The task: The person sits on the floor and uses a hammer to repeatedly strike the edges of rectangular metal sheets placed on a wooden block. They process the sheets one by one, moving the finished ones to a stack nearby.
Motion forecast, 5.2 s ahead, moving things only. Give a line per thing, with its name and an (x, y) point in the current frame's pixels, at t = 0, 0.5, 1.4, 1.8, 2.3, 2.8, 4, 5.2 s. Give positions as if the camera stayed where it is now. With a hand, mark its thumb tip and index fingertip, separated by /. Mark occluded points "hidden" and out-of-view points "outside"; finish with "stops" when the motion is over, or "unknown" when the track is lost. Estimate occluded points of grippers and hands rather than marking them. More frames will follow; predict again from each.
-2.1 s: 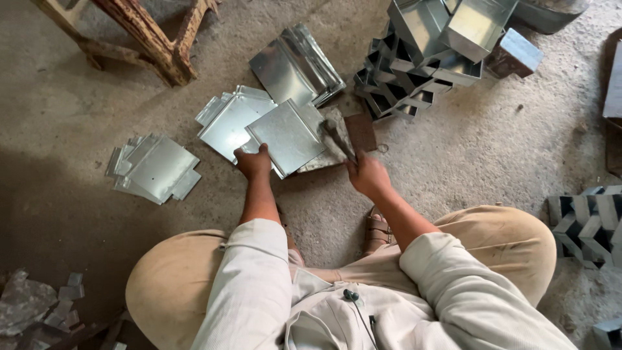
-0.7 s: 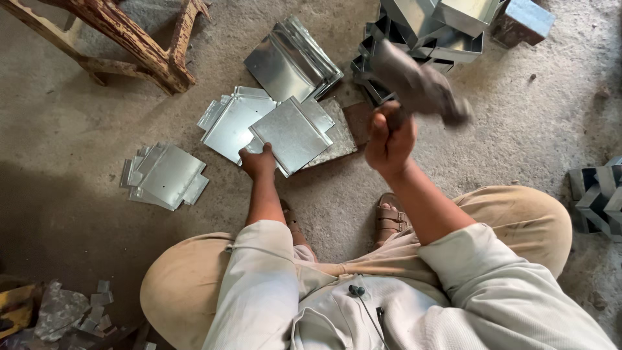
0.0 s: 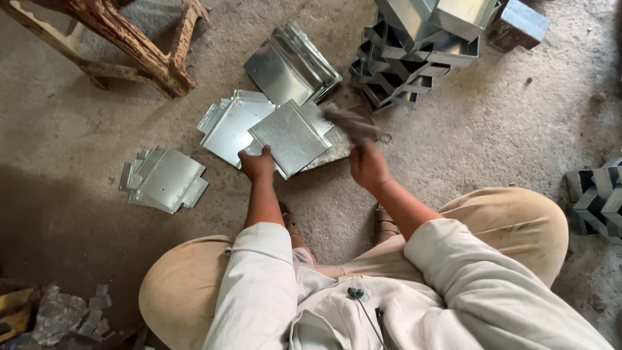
hammer: (356, 131) (405, 125) (365, 95) (333, 140) (337, 140) (363, 130) (337, 133) (327, 131)
right hand: (354, 148)/(353, 140) (367, 129)/(370, 127) (367, 129)/(369, 125) (348, 157)/(354, 148) (351, 158)/(355, 150) (353, 142)/(354, 137) (347, 155)/(350, 145) (346, 155)/(348, 142)

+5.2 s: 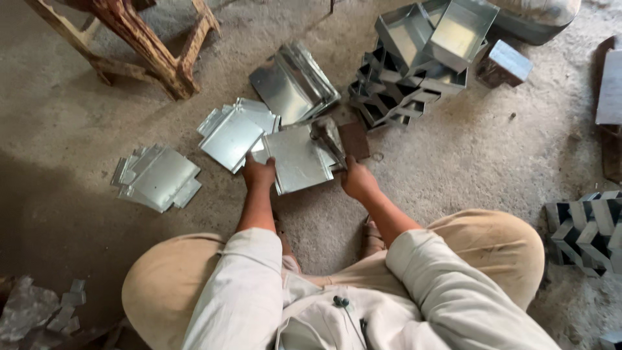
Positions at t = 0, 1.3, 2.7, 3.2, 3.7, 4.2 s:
hammer: (330, 145) (337, 123) (344, 137) (354, 170) (362, 185) (363, 198)
notched metal sheet: (296, 158) (298, 161) (294, 167) (300, 173) (297, 164) (265, 176)
left hand: (274, 161)/(248, 153) (275, 162)/(251, 154) (263, 163)/(248, 155) (270, 154)/(259, 150) (271, 139)/(264, 140) (236, 164)/(226, 161)
right hand: (347, 168)/(350, 157) (348, 153)/(352, 140) (354, 162)/(355, 152) (367, 193)/(367, 185) (376, 214)/(374, 194) (366, 205)/(369, 218)

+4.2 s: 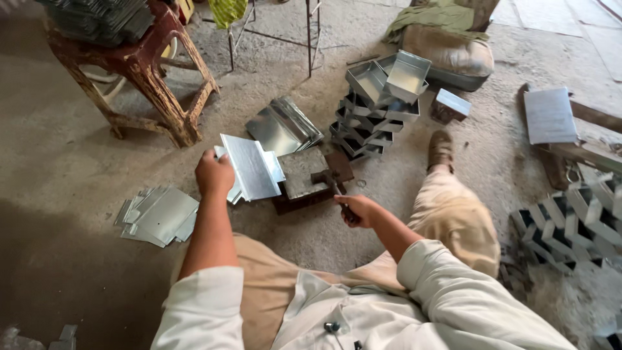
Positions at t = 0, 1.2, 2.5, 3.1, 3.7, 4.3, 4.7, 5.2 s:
hammer: (334, 190) (323, 149) (314, 135) (360, 115) (337, 113) (336, 119) (320, 118) (318, 142)
notched metal sheet: (250, 167) (297, 159) (296, 154) (276, 160) (272, 155) (273, 155) (276, 154) (279, 162)
left hand: (226, 155)/(218, 155) (275, 182)/(282, 180) (290, 172)/(267, 151) (269, 176)/(244, 160) (264, 173)/(239, 146) (266, 173)/(249, 149) (267, 178)/(252, 153) (268, 180)/(256, 153)
right hand: (337, 195)/(341, 207) (335, 174)/(336, 167) (319, 154)/(323, 150) (356, 129)/(359, 123) (339, 133)/(338, 127) (338, 133)/(340, 124) (324, 134)/(325, 132) (321, 151)/(324, 147)

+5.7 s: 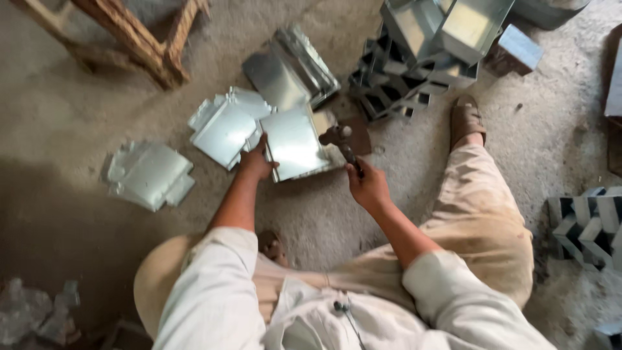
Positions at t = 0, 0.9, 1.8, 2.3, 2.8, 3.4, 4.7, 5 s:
hammer: (345, 149) (397, 147) (363, 108) (345, 113) (346, 121) (345, 118) (385, 72) (334, 132)
left hand: (278, 164)/(262, 130) (283, 166)/(267, 132) (282, 169)/(269, 138) (286, 169)/(272, 137) (285, 167)/(271, 134) (290, 175)/(278, 143) (286, 179)/(277, 145) (288, 182)/(278, 147)
right hand: (349, 166)/(353, 160) (377, 157)/(379, 145) (367, 142)/(369, 133) (352, 142)/(354, 131) (348, 139)/(352, 134) (351, 138)/(354, 140) (375, 118)/(382, 99) (343, 147)/(347, 136)

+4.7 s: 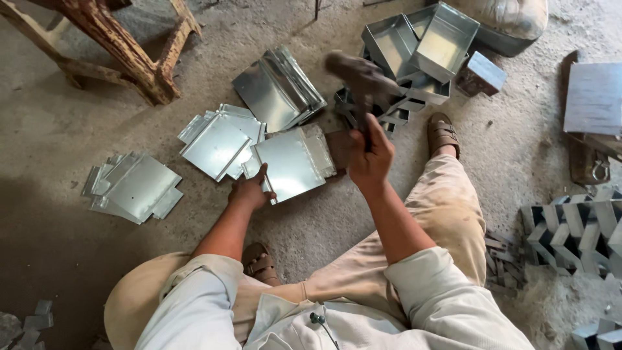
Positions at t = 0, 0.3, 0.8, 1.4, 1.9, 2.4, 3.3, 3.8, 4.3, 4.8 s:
hammer: (363, 93) (319, 151) (319, 152) (316, 146) (316, 136) (314, 137) (341, 162) (343, 171) (362, 177) (364, 179)
notched metal sheet: (289, 165) (289, 169) (289, 169) (288, 171) (287, 166) (288, 167) (284, 157) (266, 97) stops
notched metal sheet: (215, 146) (215, 146) (215, 146) (215, 146) (215, 146) (215, 146) (215, 146) (215, 146) (284, 157) (290, 160)
left hand: (274, 198)/(265, 165) (276, 200)/(265, 166) (276, 201)/(265, 168) (274, 200)/(265, 167) (274, 199)/(264, 166) (275, 200)/(264, 167) (254, 164)/(236, 160) (290, 133)/(286, 126) (326, 169)/(320, 152) (295, 158)/(283, 137)
right hand: (356, 135)/(361, 118) (328, 164)/(332, 154) (327, 164)/(329, 156) (326, 160)/(328, 151) (322, 151)/(325, 139) (319, 149)/(321, 144) (342, 174)/(347, 165) (346, 187)/(352, 181) (360, 191)/(368, 185) (362, 192)/(371, 185)

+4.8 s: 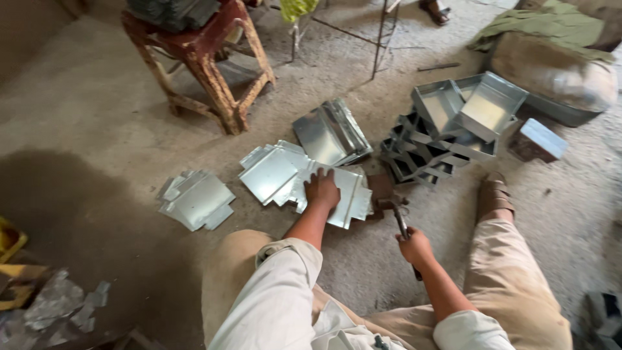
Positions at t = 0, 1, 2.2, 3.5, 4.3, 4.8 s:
hammer: (400, 222) (523, 191) (374, 201) (425, 172) (358, 206) (391, 201)
notched metal sheet: (330, 194) (319, 199) (313, 192) (316, 188) stops
left hand: (338, 191)/(330, 170) (308, 208)/(285, 183) (304, 195)/(279, 180) (306, 195)/(284, 177) stops
right hand: (397, 234)/(406, 229) (461, 193)/(467, 186) (374, 215)/(378, 209) (407, 197)/(403, 198) (369, 218)/(373, 218) (374, 208)/(376, 207)

